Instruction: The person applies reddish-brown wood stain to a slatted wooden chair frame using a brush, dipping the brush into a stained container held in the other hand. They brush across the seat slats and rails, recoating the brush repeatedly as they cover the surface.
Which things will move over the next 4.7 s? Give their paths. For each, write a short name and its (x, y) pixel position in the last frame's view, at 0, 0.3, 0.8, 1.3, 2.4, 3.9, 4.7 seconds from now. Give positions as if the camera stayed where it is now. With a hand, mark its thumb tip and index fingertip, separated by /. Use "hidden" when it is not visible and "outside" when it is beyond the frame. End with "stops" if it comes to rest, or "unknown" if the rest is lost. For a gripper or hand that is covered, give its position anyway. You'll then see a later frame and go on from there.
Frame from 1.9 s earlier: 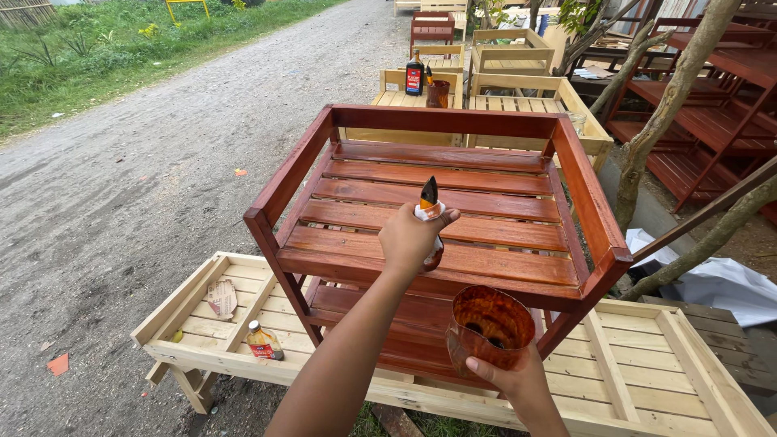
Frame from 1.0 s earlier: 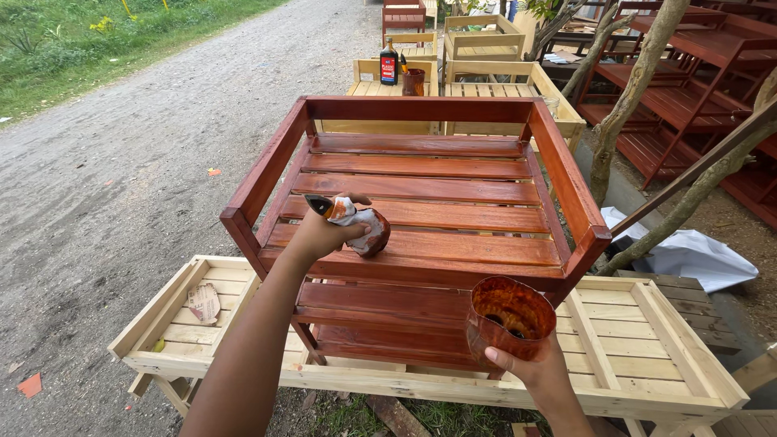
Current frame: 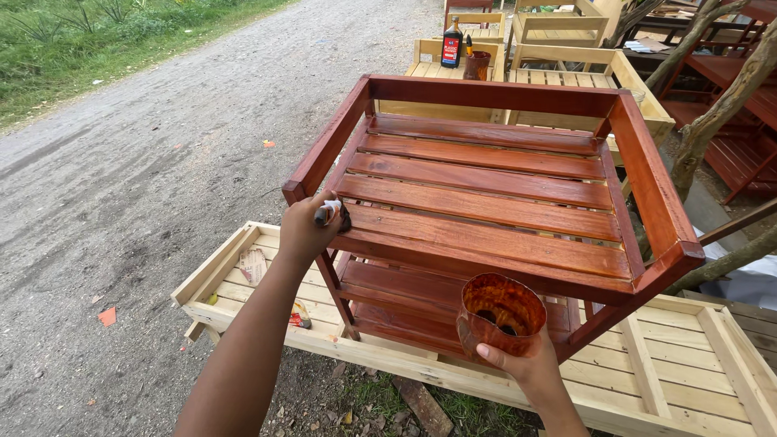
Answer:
black brush wrapped in white cloth: (333, 215) (327, 196) (348, 194) (337, 188) (423, 207) (384, 212) (519, 331)
stained reddish-brown plastic container: (500, 318) (491, 316) (505, 320) (510, 318) (523, 337) (601, 376) (515, 374)
left hand: (341, 214)/(334, 199) (335, 197)/(326, 190) (356, 189)/(351, 179) (339, 192)/(335, 188) (425, 193)/(416, 187) (382, 206)/(378, 196) (540, 308)/(529, 301)
right hand: (480, 346)/(504, 297) (471, 346)/(496, 294) (483, 347)/(507, 298) (492, 348)/(513, 298) (508, 374)/(519, 318) (567, 404)/(598, 343) (465, 385)/(513, 330)

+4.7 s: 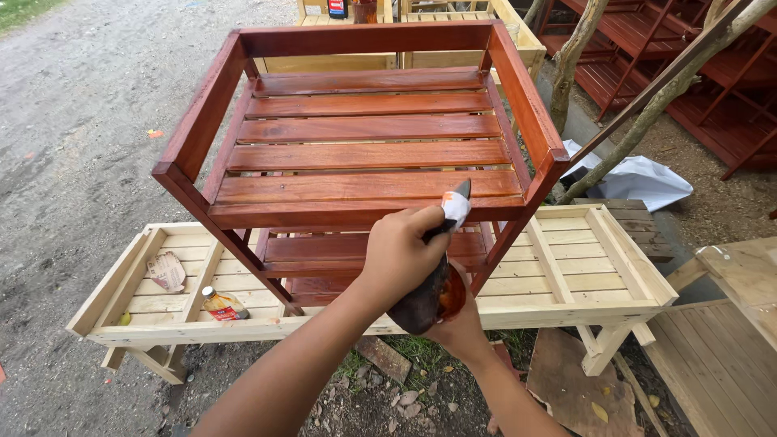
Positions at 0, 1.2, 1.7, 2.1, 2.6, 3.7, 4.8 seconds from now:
black brush wrapped in white cloth: (437, 252) (429, 216) (467, 292) (468, 297) (391, 231) (231, 165) (235, 159)
stained reddish-brown plastic container: (444, 294) (435, 306) (470, 299) (478, 293) (470, 275) (465, 273) (457, 262)
left hand: (451, 228)/(441, 224) (449, 215)/(446, 194) (472, 299)/(482, 268) (455, 298)/(477, 276) (378, 217)/(376, 215) (236, 158)/(225, 153) (239, 152)/(232, 145)
right hand: (404, 316)/(436, 257) (426, 335)/(443, 274) (440, 328)/(464, 264) (447, 324)/(475, 263) (450, 301)/(478, 254) (447, 298)/(473, 253) (439, 288)/(460, 244)

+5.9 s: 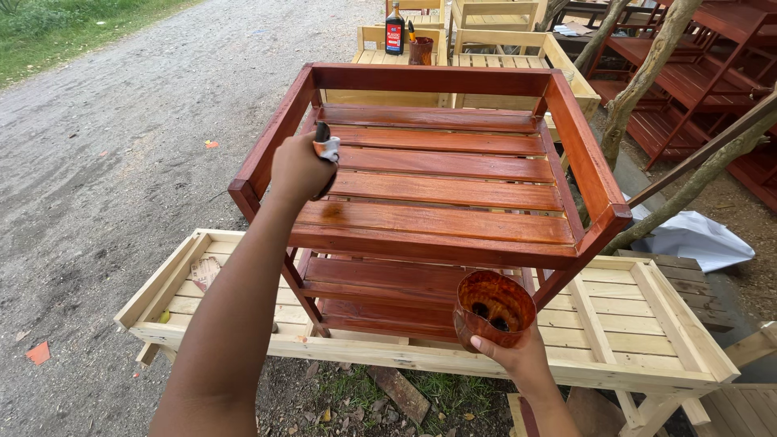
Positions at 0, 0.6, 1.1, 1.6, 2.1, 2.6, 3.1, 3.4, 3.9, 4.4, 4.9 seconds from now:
black brush wrapped in white cloth: (324, 161) (427, 193) (564, 198) (398, 200) (546, 218) (384, 216) (408, 206) (501, 211) (542, 196) (565, 209) (539, 193)
stained reddish-brown plastic container: (493, 312) (525, 326) (563, 342) (563, 334) (570, 339) (565, 337) (595, 363) (607, 375) (612, 378) (612, 372) (591, 359)
left hand: (330, 154)/(324, 152) (440, 188)/(438, 184) (575, 199)/(568, 191) (407, 192)/(396, 192) (556, 215)/(544, 215) (392, 210)/(380, 212) (419, 205)/(408, 194) (510, 209)/(500, 201) (548, 210)/(534, 187) (565, 230)/(567, 199) (543, 206)/(549, 183)
right hand: (474, 338)/(498, 297) (503, 351)/(531, 310) (539, 365)/(572, 323) (540, 357)/(572, 315) (544, 359)/(578, 318) (541, 362)/(573, 318) (568, 388)/(602, 341) (579, 399)/(614, 355) (584, 401)/(618, 359) (585, 392)/(623, 354) (563, 378)/(599, 340)

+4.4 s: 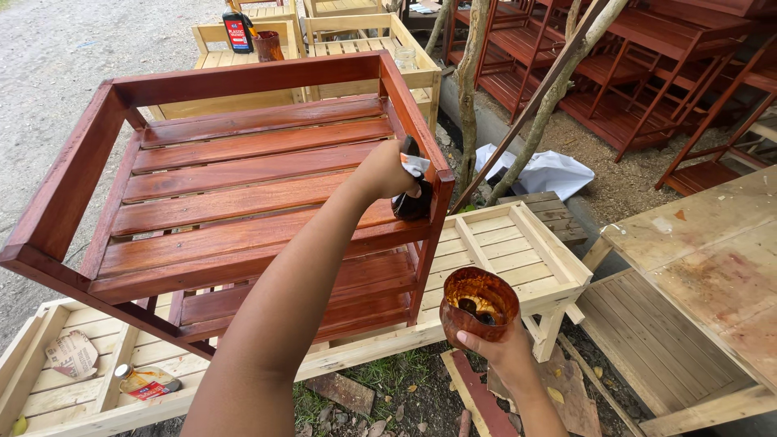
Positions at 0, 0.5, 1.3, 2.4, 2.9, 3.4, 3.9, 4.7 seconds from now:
black brush wrapped in white cloth: (412, 177) (384, 168) (414, 179) (359, 195) (95, 250) (129, 205) (173, 176) (404, 159)
stained reddish-brown plastic container: (478, 308) (460, 303) (439, 295) (410, 282) (380, 284) (360, 288) (371, 280) (445, 290)
left hand: (415, 196)/(411, 168) (389, 179)/(390, 157) (417, 195)/(412, 164) (361, 191)/(354, 193) (102, 237)/(88, 235) (134, 195)/(125, 190) (176, 168)/(168, 161) (410, 154)/(406, 149)
right hand: (460, 333)/(485, 290) (441, 327)/(465, 284) (418, 322)/(445, 277) (392, 312)/(411, 265) (365, 315)/(381, 266) (348, 319)/(361, 269) (358, 311)/(372, 262) (428, 318)/(450, 272)

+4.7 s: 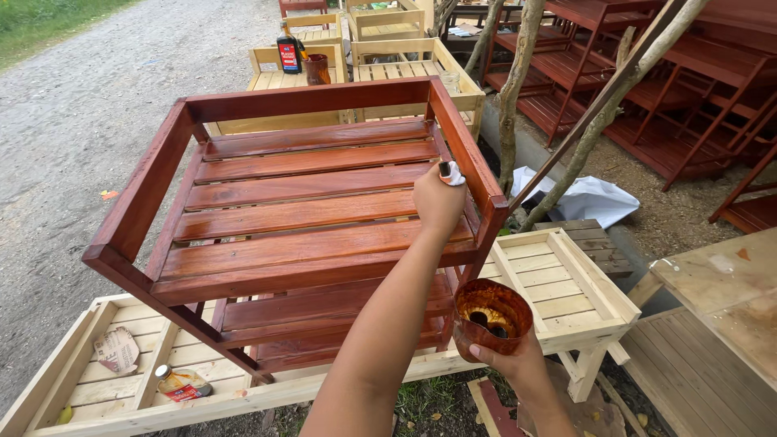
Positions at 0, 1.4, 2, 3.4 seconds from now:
black brush wrapped in white cloth: (452, 182) (421, 173) (442, 199) (179, 266)
stained reddish-brown plastic container: (490, 320) (485, 322) (477, 329) (405, 330)
left hand: (459, 178)/(454, 172) (431, 166)/(417, 167) (454, 200)/(447, 191) (187, 258)/(175, 262)
right hand: (472, 349)/(496, 301) (466, 350)/(488, 302) (456, 358)/(481, 308) (395, 363)/(409, 309)

